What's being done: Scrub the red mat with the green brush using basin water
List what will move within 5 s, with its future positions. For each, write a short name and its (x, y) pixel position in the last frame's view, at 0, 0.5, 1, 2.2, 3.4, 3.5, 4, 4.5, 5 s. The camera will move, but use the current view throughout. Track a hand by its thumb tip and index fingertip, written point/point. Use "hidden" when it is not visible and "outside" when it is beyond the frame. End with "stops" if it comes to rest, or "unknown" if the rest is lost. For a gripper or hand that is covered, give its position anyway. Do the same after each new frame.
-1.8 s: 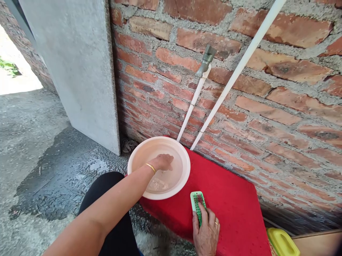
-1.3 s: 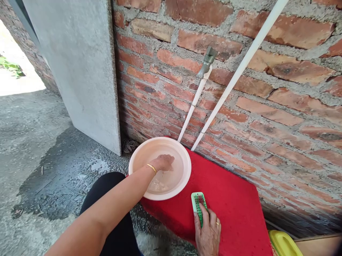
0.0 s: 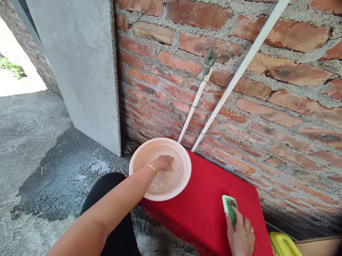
green scrub brush: (231, 210) (200, 213) (218, 195) (231, 194) (233, 203) (233, 203) (233, 203) (229, 215) (203, 205)
right hand: (228, 214)/(233, 208) (196, 221)/(199, 209) (216, 199)/(219, 192) (229, 195)/(234, 191) (231, 205)/(236, 201) (231, 206)/(236, 201) (231, 205)/(236, 201) (227, 221)/(231, 213) (201, 211)/(202, 202)

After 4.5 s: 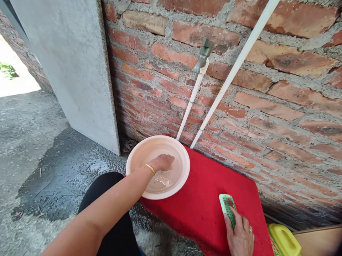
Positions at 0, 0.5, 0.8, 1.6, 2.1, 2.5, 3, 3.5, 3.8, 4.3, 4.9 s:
green scrub brush: (229, 210) (203, 201) (207, 190) (224, 216) (202, 189) (230, 205) (231, 214) (216, 203) stops
right hand: (226, 216)/(230, 208) (200, 207)/(201, 199) (206, 194)/(208, 187) (220, 222)/(224, 213) (199, 193)/(202, 186) (227, 208)/(232, 201) (227, 220)/(232, 213) (213, 206)/(217, 200) stops

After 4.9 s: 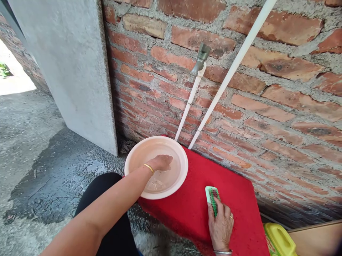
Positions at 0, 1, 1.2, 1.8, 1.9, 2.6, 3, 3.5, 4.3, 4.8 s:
green scrub brush: (214, 201) (214, 201) (213, 201) (214, 201) (214, 201) (213, 201) (213, 201) (228, 209) (206, 196) (249, 224)
left hand: (169, 168)/(169, 165) (169, 168)/(169, 164) (169, 168)/(169, 164) (168, 168)/(169, 165) (168, 167)/(169, 164) (167, 168)/(168, 164) (168, 170)/(168, 166) (168, 169)/(168, 165) (170, 169)/(167, 163) (166, 179)/(171, 159)
right hand: (210, 205)/(214, 198) (210, 205)/(215, 198) (209, 205)/(215, 198) (210, 205)/(215, 198) (210, 204)/(214, 198) (210, 204)/(215, 198) (210, 204)/(214, 198) (225, 212)/(230, 206) (205, 200)/(208, 193) (246, 222)/(251, 218)

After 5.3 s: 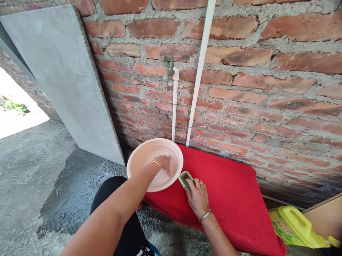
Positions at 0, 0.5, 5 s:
green scrub brush: (187, 182) (258, 195) (233, 191)
right hand: (189, 187)/(186, 181) (257, 195)/(262, 193) (231, 194)/(233, 188)

